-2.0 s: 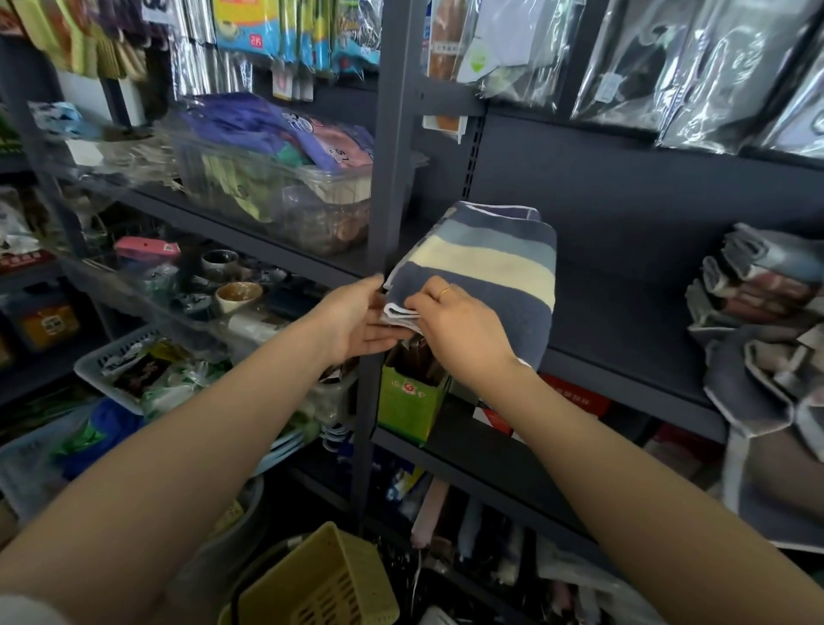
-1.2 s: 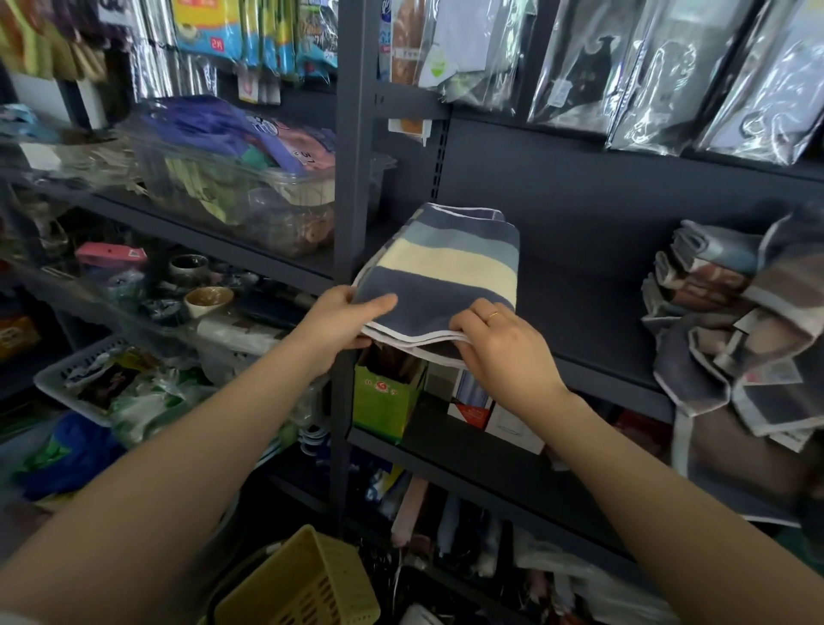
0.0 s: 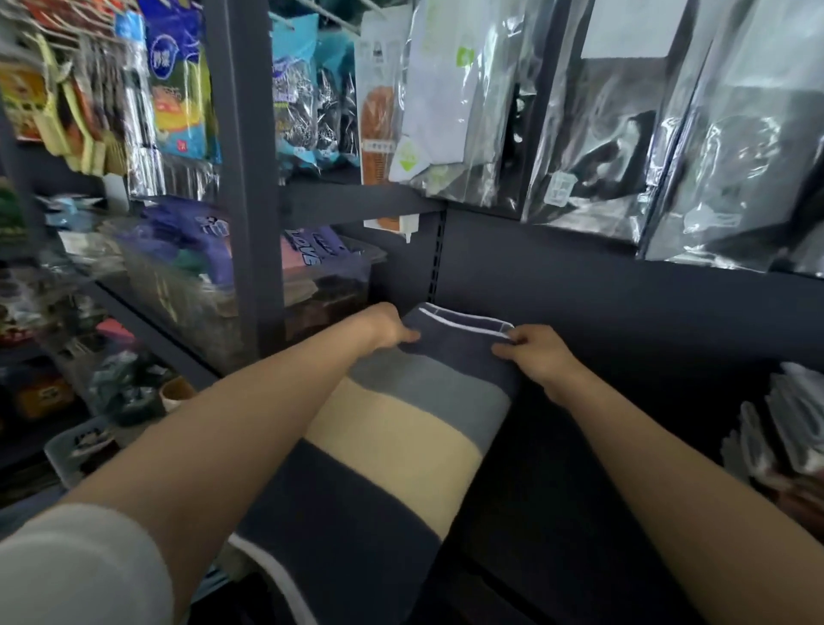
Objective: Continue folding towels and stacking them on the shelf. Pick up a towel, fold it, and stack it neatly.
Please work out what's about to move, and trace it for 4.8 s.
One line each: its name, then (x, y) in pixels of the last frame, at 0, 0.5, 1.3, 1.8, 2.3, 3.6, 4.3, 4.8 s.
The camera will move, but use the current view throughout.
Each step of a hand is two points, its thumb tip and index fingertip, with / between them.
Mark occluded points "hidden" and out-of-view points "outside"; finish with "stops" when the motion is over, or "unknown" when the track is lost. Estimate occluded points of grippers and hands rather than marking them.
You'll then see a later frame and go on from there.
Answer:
navy, blue and yellow striped towel: (393, 438) (381, 429) (398, 392) (412, 384) (395, 377) (401, 383) (399, 382) (406, 378)
left hand: (420, 331)/(397, 331) (406, 330)/(380, 328) (395, 324)/(381, 322) (349, 381)/(344, 346) (354, 463)/(368, 424) (325, 498)/(321, 406) (293, 477)/(297, 424) outside/(519, 558)
right hand: (490, 349)/(494, 352) (489, 342)/(496, 356) (501, 328)/(496, 332) (452, 395)/(488, 376) (434, 412)/(453, 398) (396, 552)/(389, 455) (382, 482)/(410, 443) outside

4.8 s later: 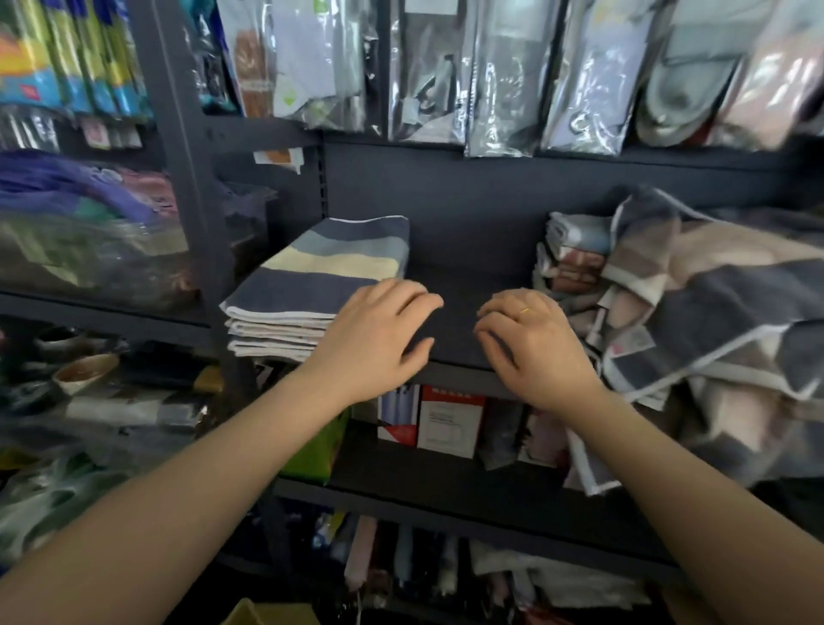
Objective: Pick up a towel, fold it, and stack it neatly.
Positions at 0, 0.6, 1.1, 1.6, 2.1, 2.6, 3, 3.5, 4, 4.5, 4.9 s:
grey, brown and pink striped towel: (721, 290) (770, 285) outside outside (811, 356) outside (520, 550) (380, 523) (338, 552) (327, 531) (342, 537)
left hand: (430, 339)/(432, 304) (609, 317)/(608, 304) (624, 245)/(640, 266) (737, 297)/(743, 282) (689, 343)/(667, 354) (558, 270)/(583, 299) (467, 356)/(424, 371) (321, 346)/(297, 391) (355, 449)/(331, 435) (233, 380)/(261, 393) (281, 413)/(273, 419)
right hand: (482, 329)/(480, 329) (626, 277)/(650, 261) (680, 369)/(672, 364) (765, 269)/(742, 228) (809, 270)/(788, 228) (613, 279)/(594, 281) (418, 342)/(450, 342) (373, 374)/(358, 376) (310, 429)/(320, 447) (371, 455)/(373, 457) (384, 429)/(387, 420)

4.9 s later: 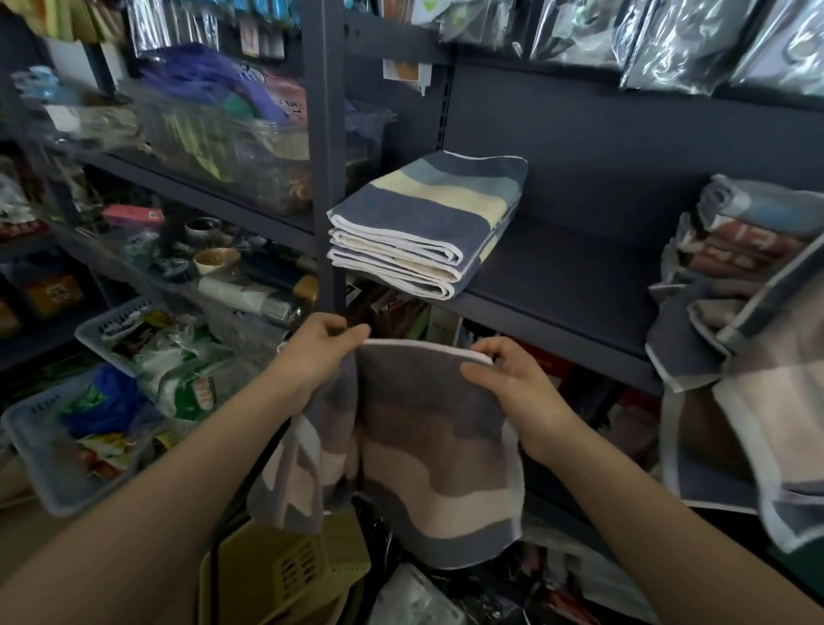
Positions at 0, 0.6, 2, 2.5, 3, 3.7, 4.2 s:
grey, brown and pink striped towel: (399, 445) (454, 497) (402, 490) (390, 476) (407, 512) (384, 498) (375, 456)
left hand: (365, 323)/(357, 328) (434, 387)/(420, 394) (388, 350)/(425, 365) (405, 356)/(417, 366) (409, 424)/(415, 404) (313, 315)/(309, 321) (284, 365)/(281, 381)
right hand: (458, 364)/(463, 356) (475, 371)/(471, 373) (406, 365)/(411, 375) (409, 390)/(412, 391) (405, 423)/(411, 425) (439, 457)/(456, 472) (484, 402)/(487, 401)

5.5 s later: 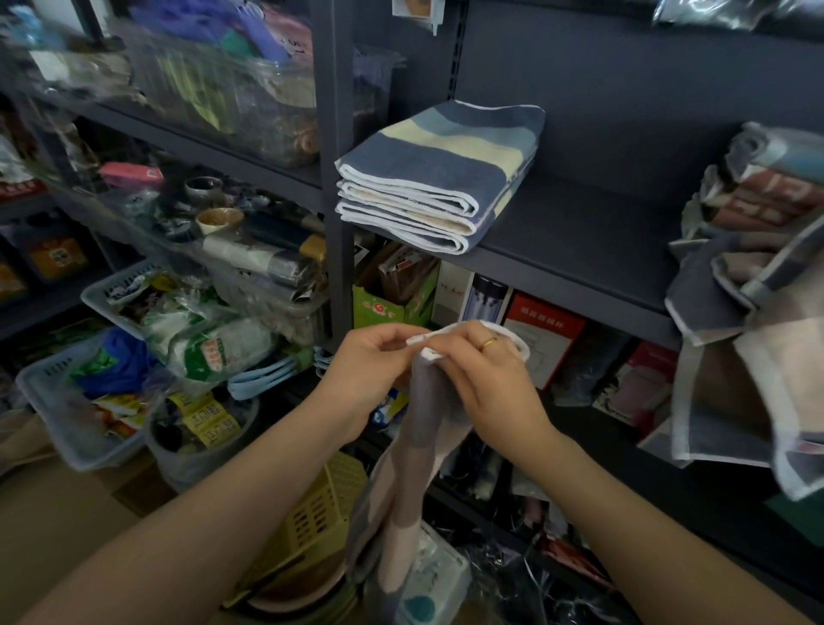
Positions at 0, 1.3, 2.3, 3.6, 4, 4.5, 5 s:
grey, brown and pink striped towel: (412, 470) (389, 440) (395, 238) (463, 154) (475, 144) (479, 97) (468, 84)
left hand: (431, 341)/(439, 336) (357, 323)/(365, 323) (341, 77)/(366, 91) (448, 92)/(454, 89) (448, 119)/(432, 121) (405, 131)/(378, 146) (364, 63)/(394, 116)
right hand: (436, 355)/(415, 338) (465, 390)/(475, 387) (501, 108)/(483, 95) (529, 102)/(528, 106) (526, 113)/(527, 127) (421, 175)/(428, 141) (442, 139)/(433, 127)

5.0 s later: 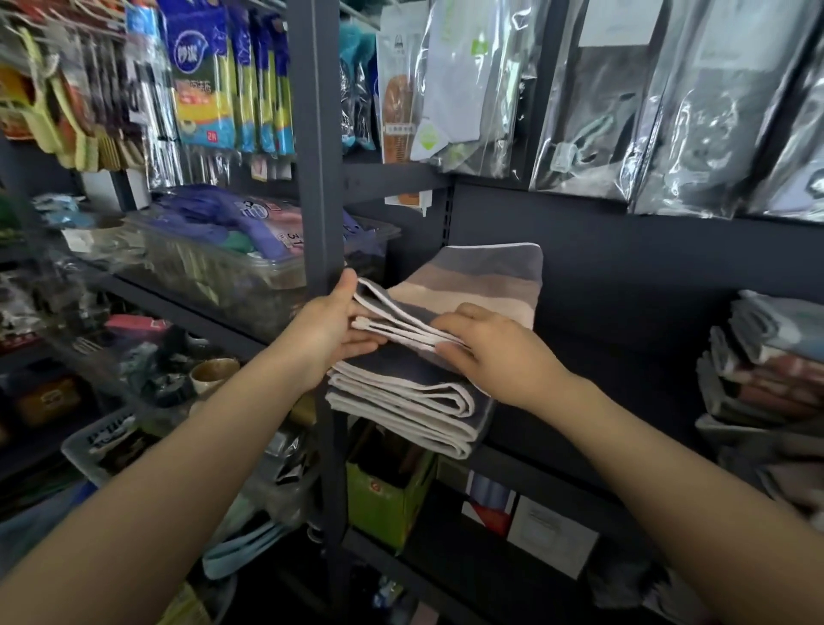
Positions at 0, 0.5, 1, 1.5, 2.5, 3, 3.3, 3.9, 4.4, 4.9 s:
grey, brown and pink striped towel: (457, 303) (450, 310) (446, 311) (454, 307) (447, 314) stops
left hand: (354, 270)/(385, 311) (371, 326)/(344, 304) (450, 379)/(442, 350) (435, 369)/(431, 337) (410, 322)/(389, 340) (474, 400)/(440, 312) (465, 358)/(445, 307) (729, 509)/(737, 459) outside outside
right hand: (434, 342)/(425, 324) (471, 382)/(463, 367) (500, 357)/(505, 370) (470, 393)/(463, 391) (500, 333)/(474, 343) (497, 321)/(501, 296) (530, 325)/(537, 319) outside outside/(781, 458) outside

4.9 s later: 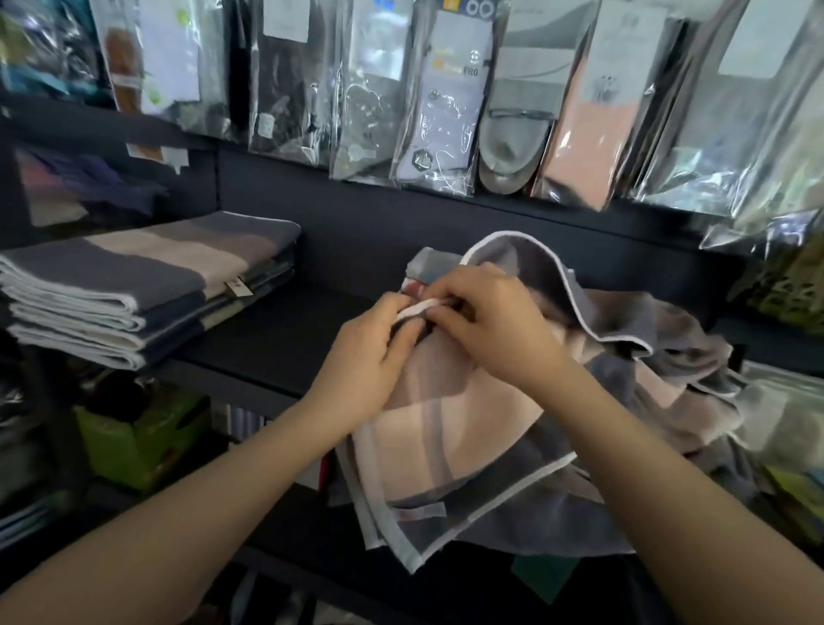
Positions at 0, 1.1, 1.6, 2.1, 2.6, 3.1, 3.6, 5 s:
grey, brown and pink striped towel: (483, 406) (308, 520) (17, 572) outside outside outside outside outside
left hand: (422, 316)/(426, 303) (159, 325)/(197, 370) outside (184, 502)/(186, 449) (214, 503)/(193, 521) (251, 602)/(235, 600) (281, 623)/outside (310, 570)/(328, 575)
right hand: (429, 303)/(422, 305) (238, 346)/(216, 344) (175, 419)/(180, 426) (192, 511)/(172, 520) (289, 564)/(271, 559) (284, 601)/(270, 610) (319, 574)/(310, 581) (324, 575)/(320, 579)

